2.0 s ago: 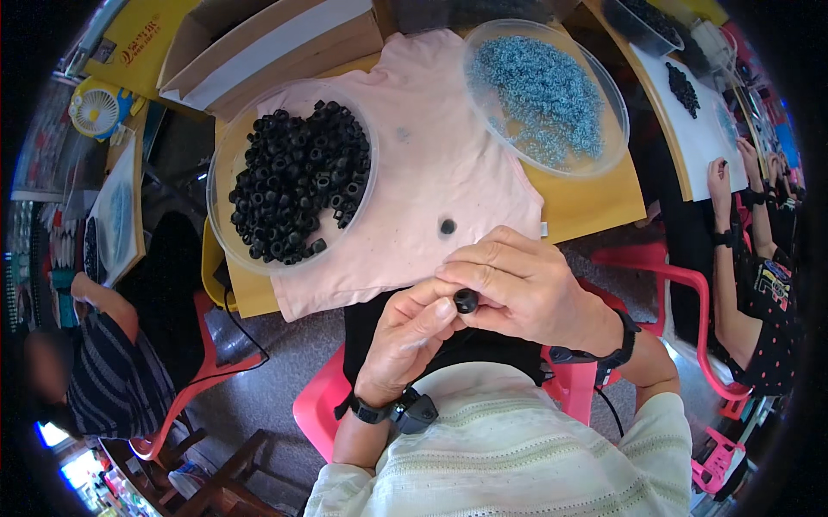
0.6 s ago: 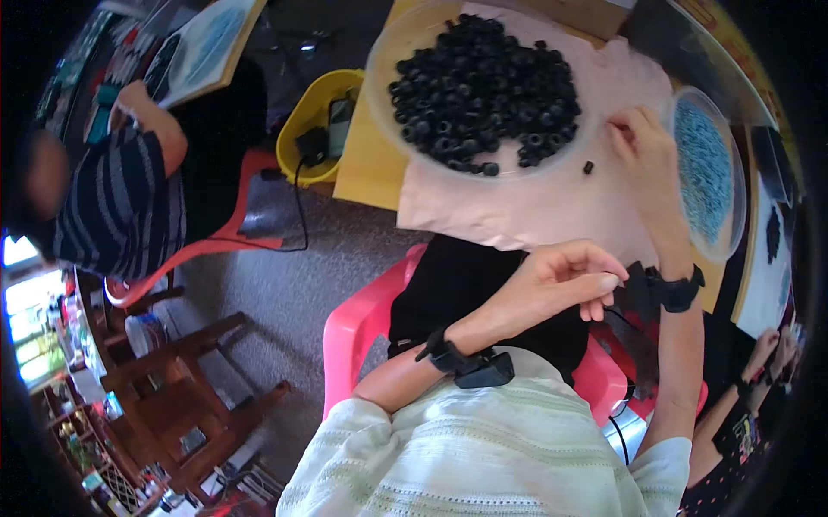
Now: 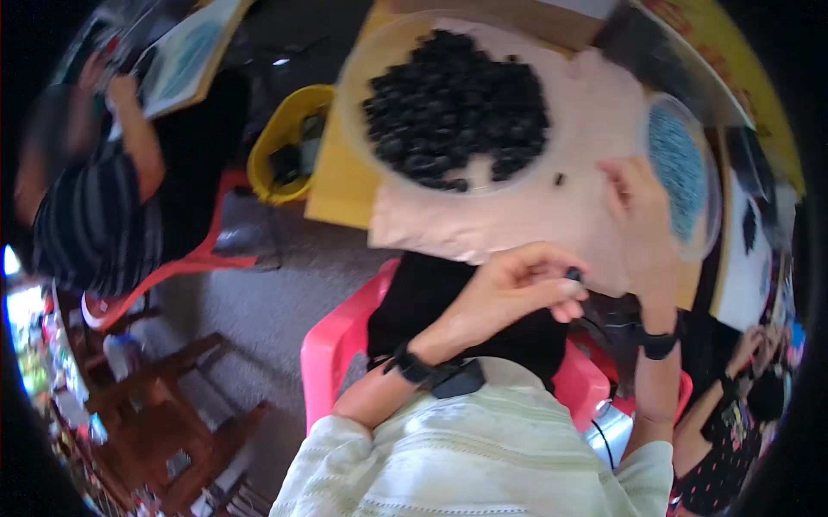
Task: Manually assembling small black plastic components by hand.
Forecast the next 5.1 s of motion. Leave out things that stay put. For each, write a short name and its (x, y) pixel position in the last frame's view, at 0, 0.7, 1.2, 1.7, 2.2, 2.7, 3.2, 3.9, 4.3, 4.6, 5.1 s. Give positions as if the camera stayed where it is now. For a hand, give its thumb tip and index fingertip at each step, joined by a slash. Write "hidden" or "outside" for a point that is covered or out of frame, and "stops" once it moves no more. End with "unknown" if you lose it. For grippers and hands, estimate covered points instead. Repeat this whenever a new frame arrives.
round black plastic cap: (573, 275) (557, 264) (559, 271) (546, 244) (544, 237) (558, 246) (567, 256) (562, 253) (562, 252) (560, 251) (570, 246)
small black plastic insert: (559, 180) (559, 180) (559, 180) (559, 180) (560, 183) (587, 233) (608, 250) (592, 249) (594, 248) (587, 250) (584, 242)
small blue metal spring: hidden (608, 264) (606, 274) (564, 242) (560, 233) (576, 246) (587, 256) hidden hidden hidden hidden
left hand: (570, 288)/(582, 271) (548, 270)/(558, 248) (552, 282)/(560, 255) (540, 249)/(545, 234) (534, 243)/(542, 227) (549, 250)/(555, 238) (561, 263)/(564, 247) (556, 260)/(559, 245) (558, 260)/(561, 245) (555, 256)/(559, 247) (558, 248)/(563, 240)
right hand: (610, 185)/(607, 164) (602, 268)/(592, 254) (590, 280)/(595, 266) (587, 238)/(592, 221) (558, 195)/(561, 187) (591, 238)/(584, 222) (608, 256)/(602, 241) (594, 255)/(584, 238) (592, 257)/(587, 245) (583, 261)/(583, 247) (570, 267)/(591, 240)

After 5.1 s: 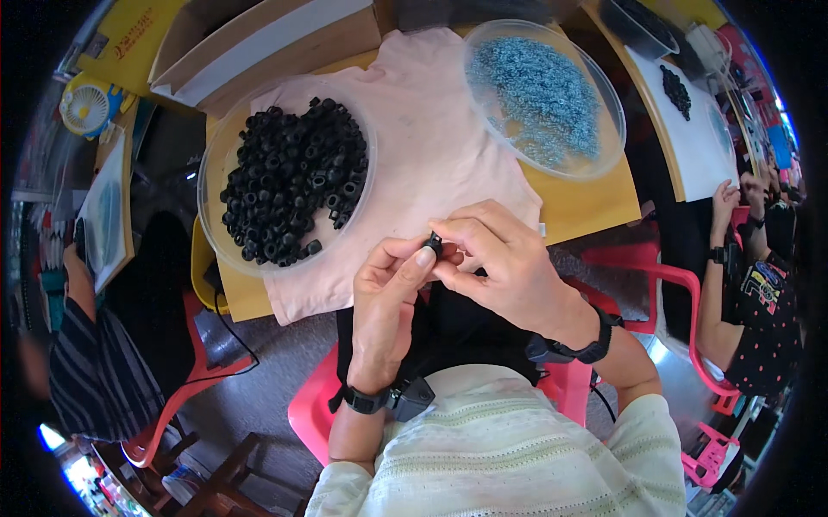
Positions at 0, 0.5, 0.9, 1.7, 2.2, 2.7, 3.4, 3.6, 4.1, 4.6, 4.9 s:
round black plastic cap: hidden hidden hidden hidden hidden hidden (370, 261) (382, 272) (403, 276) (359, 278) (359, 319)
small blue metal spring: hidden hidden hidden hidden hidden hidden hidden (424, 226) (407, 279) (362, 277) (363, 321)
left hand: (422, 254)/(427, 241) (410, 241)/(460, 251) (417, 236)/(457, 247) (268, 234)/(283, 223) (290, 241)/(271, 221) (325, 196)/(315, 177) (357, 283)/(348, 237) (376, 291)/(366, 244) (401, 294)/(395, 254) (354, 290)/(360, 267) (352, 328)/(357, 304)
right hand: (444, 264)/(442, 231) (451, 257)/(448, 232) (451, 259)/(450, 240) outside (413, 160)/(418, 154) (415, 135)/(415, 121) (436, 179)/(426, 167) (440, 224)/(429, 211) (418, 284)/(406, 268) (367, 277)/(347, 255) (338, 212)/(334, 205)

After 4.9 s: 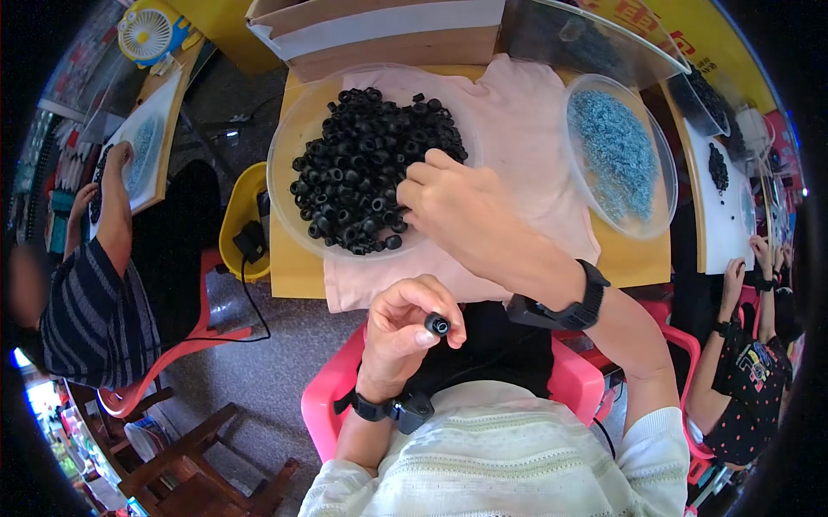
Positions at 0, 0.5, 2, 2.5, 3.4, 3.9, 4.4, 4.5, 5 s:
round black plastic cap: (437, 324) (439, 322) (466, 315) (473, 300) (495, 303) (496, 303) (500, 297) (497, 296) (503, 292)
small blue metal spring: (441, 327) (443, 324) (469, 316) (474, 300) hidden hidden hidden hidden hidden
small black plastic insert: hidden hidden (511, 224) (520, 240) (508, 296) (507, 296) (508, 288) stops
left hand: (430, 333)/(435, 309) (434, 330)/(435, 311) (460, 324)/(465, 302) (463, 309)/(474, 282) (491, 316)/(493, 292) (488, 312)/(492, 294) (497, 305)/(497, 291) (496, 303)/(496, 289) (496, 300)/(499, 284)
right hand: (421, 213)/(420, 206) (415, 195)/(415, 187) (525, 233)/(520, 218) (522, 264)/(524, 241) (519, 302)/(513, 288) (518, 301)/(511, 283) (515, 297)/(517, 285) (515, 295)/(519, 284) (517, 296)/(525, 281)

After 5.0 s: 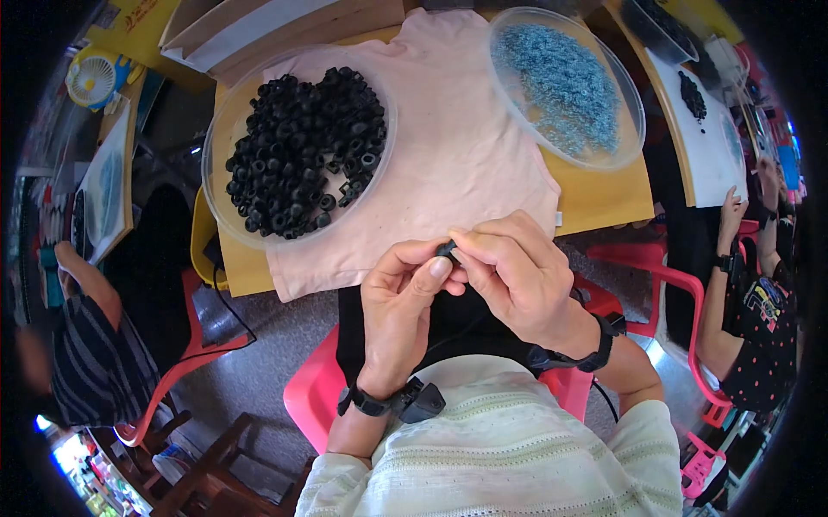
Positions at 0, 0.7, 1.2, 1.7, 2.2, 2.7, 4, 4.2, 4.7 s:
round black plastic cap: (444, 252) (442, 241) (457, 240) (460, 251) hidden hidden (465, 260) (463, 261) (468, 257)
left hand: (440, 262)/(441, 244) (434, 251)/(438, 234) (429, 243)/(461, 237) (438, 248)/(472, 252) (451, 257)/(463, 239) (453, 256)/(470, 246) (467, 269)/(474, 252) (469, 270)/(476, 257) (470, 267)/(471, 249)
right hand: (460, 254)/(461, 235) (459, 255)/(457, 227) (465, 254)/(464, 220) (467, 262)/(462, 232) (462, 266)/(464, 235) (464, 273)/(459, 224) (479, 282)/(473, 235) (490, 272)/(478, 241) (485, 269)/(494, 259)

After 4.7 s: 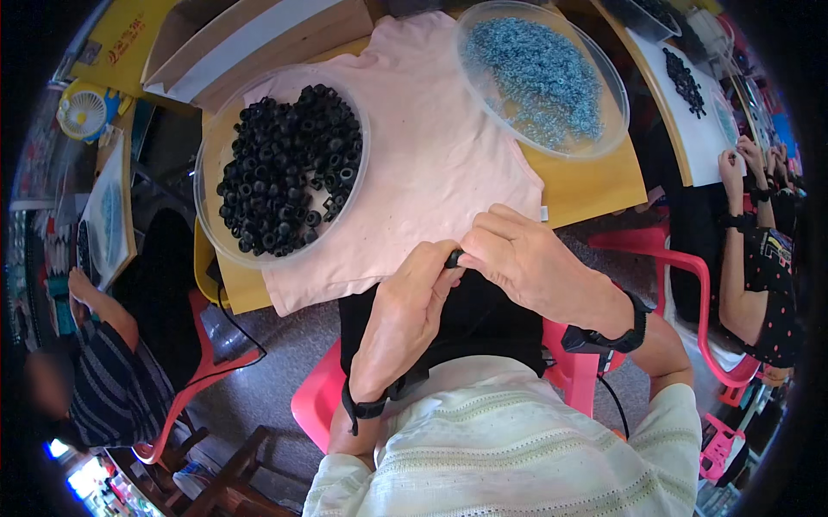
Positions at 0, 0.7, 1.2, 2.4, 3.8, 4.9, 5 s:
left hand: (456, 269)/(457, 251) (452, 259)/(475, 248) (457, 269)/(475, 276) (453, 305)/(472, 312) (422, 201)/(449, 213) (269, 241)/(301, 216) (273, 239)/(303, 219)
right hand: (470, 270)/(479, 260) (458, 276)/(445, 228) (465, 277)/(468, 258) (453, 317)/(474, 305) (426, 248)/(438, 240) outside outside

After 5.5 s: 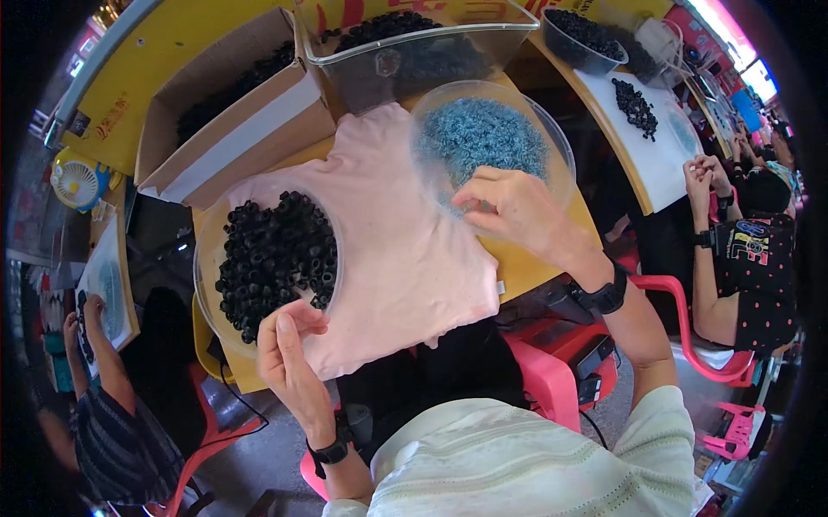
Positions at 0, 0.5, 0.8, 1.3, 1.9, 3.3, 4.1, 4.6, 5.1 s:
tangled blue metal springs: hidden (467, 191) (425, 263) (406, 282) (408, 270) (403, 273) (417, 287) (416, 289) (416, 261)
left hand: (278, 318)/(298, 304) (296, 307)/(315, 301) (400, 292)/(398, 271) (399, 292)/(397, 286) (386, 300)/(389, 290) (406, 282)/(404, 269) (409, 298)/(409, 286) (408, 295)/(404, 292) (393, 291)/(388, 281)
right hand: (470, 215)/(471, 206) (476, 195)/(473, 187) (435, 259)/(429, 254) (418, 280)/(416, 286) (419, 279)/(419, 265) (421, 276)/(424, 267) (425, 284)/(426, 289) (426, 287)/(423, 288) (428, 266)/(428, 255)

